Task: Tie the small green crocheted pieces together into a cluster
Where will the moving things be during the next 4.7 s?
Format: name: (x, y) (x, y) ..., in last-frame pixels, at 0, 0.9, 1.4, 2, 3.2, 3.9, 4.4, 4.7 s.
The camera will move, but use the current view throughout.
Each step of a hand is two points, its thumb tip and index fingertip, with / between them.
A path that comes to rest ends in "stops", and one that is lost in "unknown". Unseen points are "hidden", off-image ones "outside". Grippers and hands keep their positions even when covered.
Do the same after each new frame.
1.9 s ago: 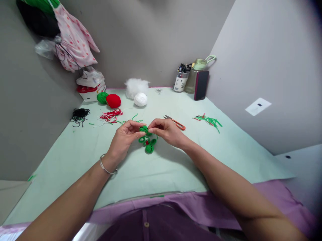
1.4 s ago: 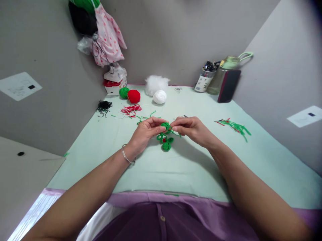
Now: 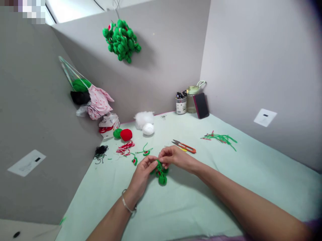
orange thread snips: (185, 147) (185, 147) (185, 147) (185, 147) (164, 156) (162, 155) (174, 149) (181, 145)
left hand: (159, 160)/(159, 160) (160, 162)/(161, 161) (160, 163)/(163, 166) (154, 159)/(155, 153) (158, 165)/(157, 151) (159, 166)/(158, 152) (151, 157)/(151, 149) (150, 157)/(150, 148)
right hand: (157, 161)/(159, 161) (161, 147)/(165, 149) (163, 144)/(167, 145) (176, 142)/(173, 139) (163, 158)/(170, 163) (162, 155)/(168, 160) (169, 145)/(168, 147) (155, 175)/(157, 175)

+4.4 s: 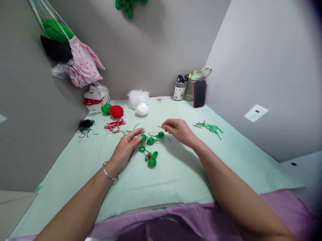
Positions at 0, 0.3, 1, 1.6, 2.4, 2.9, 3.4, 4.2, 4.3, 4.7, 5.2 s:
green crocheted cluster with red detail: (148, 154) (146, 152) (149, 144) (140, 148) (140, 161) (138, 156) stops
orange thread snips: (168, 131) (176, 128) stops
metal sewing needle: hidden hidden hidden hidden hidden (154, 121) hidden hidden hidden (148, 133) (150, 130)
left hand: (143, 136)/(144, 129) (143, 136)/(142, 128) (143, 136)/(143, 137) (131, 128)/(131, 131) (151, 147)/(149, 148) (121, 123)/(120, 126) (132, 140)/(131, 141) (130, 129)/(129, 131) (137, 131)/(134, 133) (144, 136)/(141, 136) (121, 133)/(128, 135)
right hand: (163, 127)/(162, 130) (145, 154)/(147, 154) (148, 136)/(151, 140) (143, 157)/(146, 161) (154, 131)/(154, 135) (157, 125)/(155, 125) (157, 126)/(158, 126) (153, 129)/(155, 130) (151, 130)/(154, 131) (147, 136)/(151, 137) (148, 135)/(151, 135)

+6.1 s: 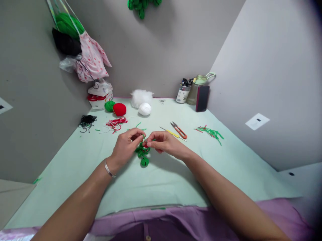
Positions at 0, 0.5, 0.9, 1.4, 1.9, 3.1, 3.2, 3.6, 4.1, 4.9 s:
small green and red crocheted piece: (144, 144) (140, 142) (138, 136) hidden hidden hidden hidden hidden hidden hidden
left hand: (144, 136)/(145, 137) (145, 131)/(148, 138) (139, 127)/(144, 130) (147, 138)/(154, 139) (144, 138)/(153, 129) (144, 139)/(153, 131) stops
right hand: (145, 145)/(149, 147) (154, 132)/(157, 135) (155, 129)/(157, 132) (151, 130)/(155, 132) (150, 134)/(146, 135) (151, 135)/(147, 134) (152, 135)/(146, 134) (151, 135)/(147, 135) stops

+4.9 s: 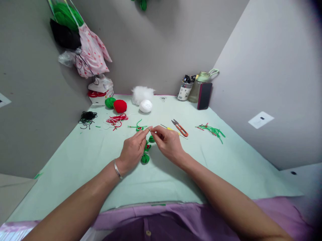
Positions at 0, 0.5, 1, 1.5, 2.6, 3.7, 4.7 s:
right hand: (153, 133)/(149, 133) (152, 134)/(150, 137) (151, 134)/(151, 137) (150, 134)/(149, 136) (150, 132)/(150, 137) (152, 135)/(152, 137) (152, 135)/(154, 137)

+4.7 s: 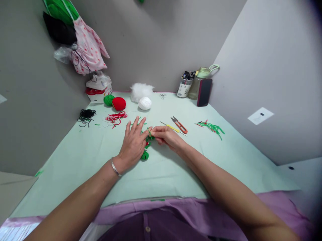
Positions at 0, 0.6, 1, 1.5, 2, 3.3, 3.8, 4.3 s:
left hand: (143, 138)/(153, 130) (142, 133)/(149, 132) (145, 131)/(145, 130) (146, 130)/(145, 130) (146, 130)/(145, 133) (145, 130)/(145, 133) (144, 131)/(143, 134) (145, 130)/(145, 132)

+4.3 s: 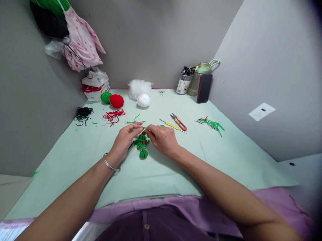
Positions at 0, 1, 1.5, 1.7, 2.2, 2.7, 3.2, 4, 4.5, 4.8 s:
small green and red crocheted piece: (144, 131) (143, 131) (140, 131) (141, 134) (139, 136) (145, 141) (147, 141) (138, 131) (144, 132) (144, 132)
metal sewing needle: (145, 128) (144, 129) (161, 115) (154, 118) (160, 115) (162, 111) (154, 118) (148, 121) (146, 127) (146, 128)
left hand: (144, 128)/(144, 130) (145, 128)/(146, 126) (142, 125)/(140, 127) (143, 126)/(141, 128) (144, 125)/(143, 126) (150, 134)/(148, 134) (150, 124)/(153, 136) (140, 125)/(147, 123) (144, 130)/(152, 124) (143, 130)/(153, 124)
right hand: (148, 130)/(148, 134) (148, 130)/(146, 133) (160, 114)/(163, 117) (153, 120)/(155, 122) (159, 118)/(159, 119) (162, 115)/(163, 118) (153, 122)/(155, 127) (149, 122)/(150, 127) (146, 128)/(144, 131) (148, 129)/(145, 130)

